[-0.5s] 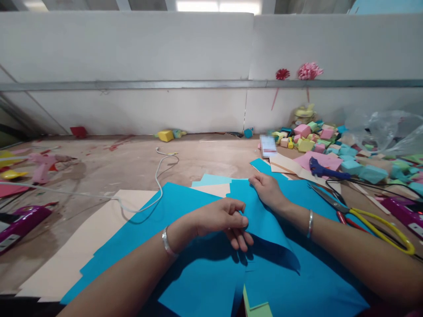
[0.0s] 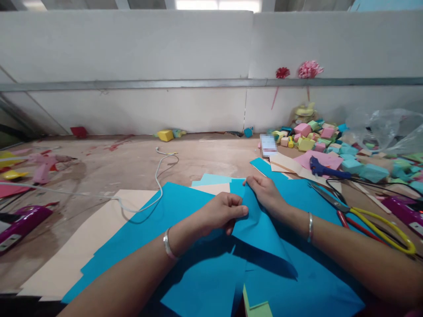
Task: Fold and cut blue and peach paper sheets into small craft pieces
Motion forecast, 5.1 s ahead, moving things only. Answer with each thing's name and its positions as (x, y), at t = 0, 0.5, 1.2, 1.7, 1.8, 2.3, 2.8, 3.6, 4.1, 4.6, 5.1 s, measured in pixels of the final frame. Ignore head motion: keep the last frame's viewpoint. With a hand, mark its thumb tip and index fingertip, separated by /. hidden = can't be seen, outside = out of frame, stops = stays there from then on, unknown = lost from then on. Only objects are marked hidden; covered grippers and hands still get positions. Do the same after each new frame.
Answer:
small blue paper square: (258, 227) (255, 220) (221, 197) (213, 191) (214, 190) (217, 188) (237, 216) (217, 194) (216, 194) (220, 177) (222, 181)
left hand: (254, 210)/(234, 213) (243, 186)/(233, 198) (215, 170)/(208, 177) (208, 167)/(201, 175) (207, 167)/(201, 174) (215, 170)/(210, 172) (240, 189)/(235, 188) (215, 171)/(208, 172) (204, 167)/(198, 170) (193, 154)/(200, 163) (205, 160)/(222, 164)
right hand: (247, 176)/(248, 188) (241, 188)/(249, 196) (236, 195)/(244, 201) (237, 197)/(245, 201) (237, 196)/(244, 200) (240, 195)/(247, 198) (240, 199)/(247, 205) (239, 198)/(244, 202) (242, 196)/(248, 200) (246, 185)/(254, 189) (243, 190)/(253, 194)

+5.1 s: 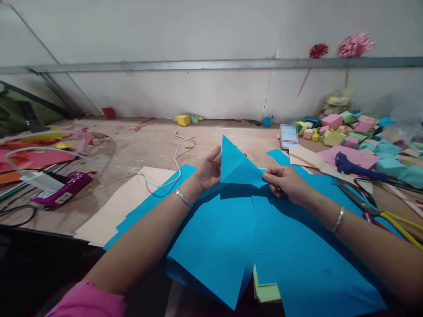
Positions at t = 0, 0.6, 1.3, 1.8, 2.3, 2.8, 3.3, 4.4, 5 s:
small blue paper square: (237, 166) (242, 162) (246, 163) (252, 164) (256, 163) (255, 159) (257, 158) (249, 165) (252, 165)
left hand: (222, 144)/(239, 150) (220, 144)/(239, 152) (238, 161)/(240, 160) (242, 171)/(241, 158) (240, 170)/(240, 152) (240, 167)/(238, 156) (241, 167)/(238, 157) (234, 162)/(231, 154) (239, 164)/(234, 158)
right hand: (259, 177)/(268, 183) (255, 185)/(257, 164) (262, 170)/(262, 180) (271, 170)/(275, 170) (267, 171)/(264, 161) (270, 167)/(267, 158) (272, 166)/(271, 153) (268, 166)/(270, 156) (269, 164)/(278, 174)

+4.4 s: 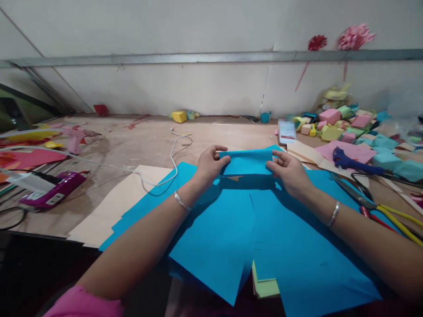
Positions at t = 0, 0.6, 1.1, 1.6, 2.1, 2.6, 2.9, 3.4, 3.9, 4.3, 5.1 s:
small blue paper square: (247, 162) (250, 161) (245, 157) (250, 160) (247, 163) (250, 167) (249, 182) (249, 186) (248, 189) (250, 188) (257, 189)
left hand: (231, 159)/(229, 151) (237, 161)/(232, 155) (233, 162)/(228, 159) (234, 166)/(230, 161) (235, 153)/(230, 157) (235, 159)/(231, 160) (234, 178)/(232, 174) (232, 181)/(232, 181) (230, 186)/(239, 181) (230, 184)/(244, 186) (249, 186)/(255, 184)
right hand: (266, 162)/(268, 152) (267, 160)/(276, 170) (271, 163)/(267, 151) (272, 160)/(270, 163) (274, 158)/(273, 162) (273, 158)/(272, 161) (268, 166)/(268, 170) (267, 171)/(266, 175) (265, 173)/(265, 179) stops

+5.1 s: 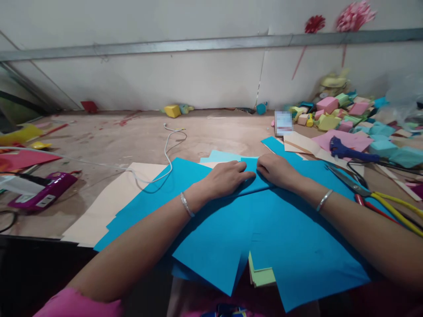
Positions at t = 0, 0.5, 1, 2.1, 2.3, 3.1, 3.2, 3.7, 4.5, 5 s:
small blue paper square: (253, 182) (257, 183) (257, 181) (257, 177) (255, 180) (259, 181) (261, 181) (258, 179) (243, 182) (238, 184)
left hand: (245, 179)/(251, 177) (244, 187)/(250, 183) (250, 180)/(247, 182) (249, 189)/(257, 184) (242, 188)/(248, 188) (239, 193)/(269, 189) (241, 195)/(273, 188) (240, 194)/(270, 186) (227, 207)/(236, 197) (209, 214)/(215, 210)

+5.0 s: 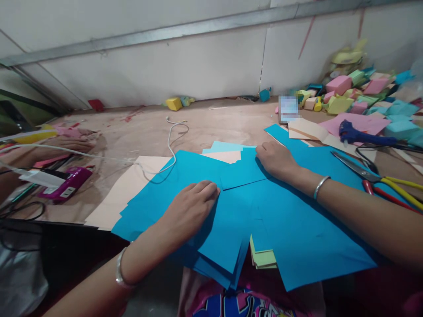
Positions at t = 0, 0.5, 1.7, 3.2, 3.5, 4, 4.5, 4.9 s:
small blue paper square: (241, 173) (254, 162) (249, 138) (247, 134) (243, 137) (243, 144) stops
left hand: (211, 201)/(217, 198) (241, 162)/(241, 150) (227, 144)/(224, 143) (229, 140)/(219, 149) (227, 144)/(216, 124) (226, 139)/(225, 143) (223, 138)/(221, 139) (222, 140)/(223, 140)
right hand: (261, 154)/(260, 156) (270, 137)/(265, 135) (262, 143)/(268, 142) (267, 135)/(275, 143) (264, 141)/(271, 122) (265, 140)/(267, 143) stops

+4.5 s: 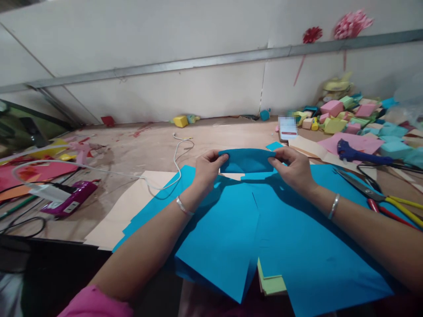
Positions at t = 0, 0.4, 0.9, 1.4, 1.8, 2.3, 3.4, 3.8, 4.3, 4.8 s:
small blue paper square: (247, 161) (248, 163) (248, 163) (250, 163) (250, 163) (254, 169) (251, 181) (251, 171) (251, 165) (251, 166)
left hand: (230, 156)/(228, 156) (229, 157)/(229, 157) (229, 160)/(231, 154) (230, 160)/(231, 155) (231, 160)/(230, 156) (234, 166)/(234, 157) (230, 182)/(237, 180) (231, 168)/(231, 155) (230, 161)/(223, 152) (229, 163)/(225, 152)
right hand: (270, 159)/(272, 160) (270, 159)/(273, 160) (270, 160)/(274, 160) (272, 157)/(276, 160) (273, 154)/(277, 160) (275, 153)/(276, 157) (268, 168)/(271, 171) (272, 160)/(273, 163) (273, 157)/(277, 161) (274, 157)/(276, 161)

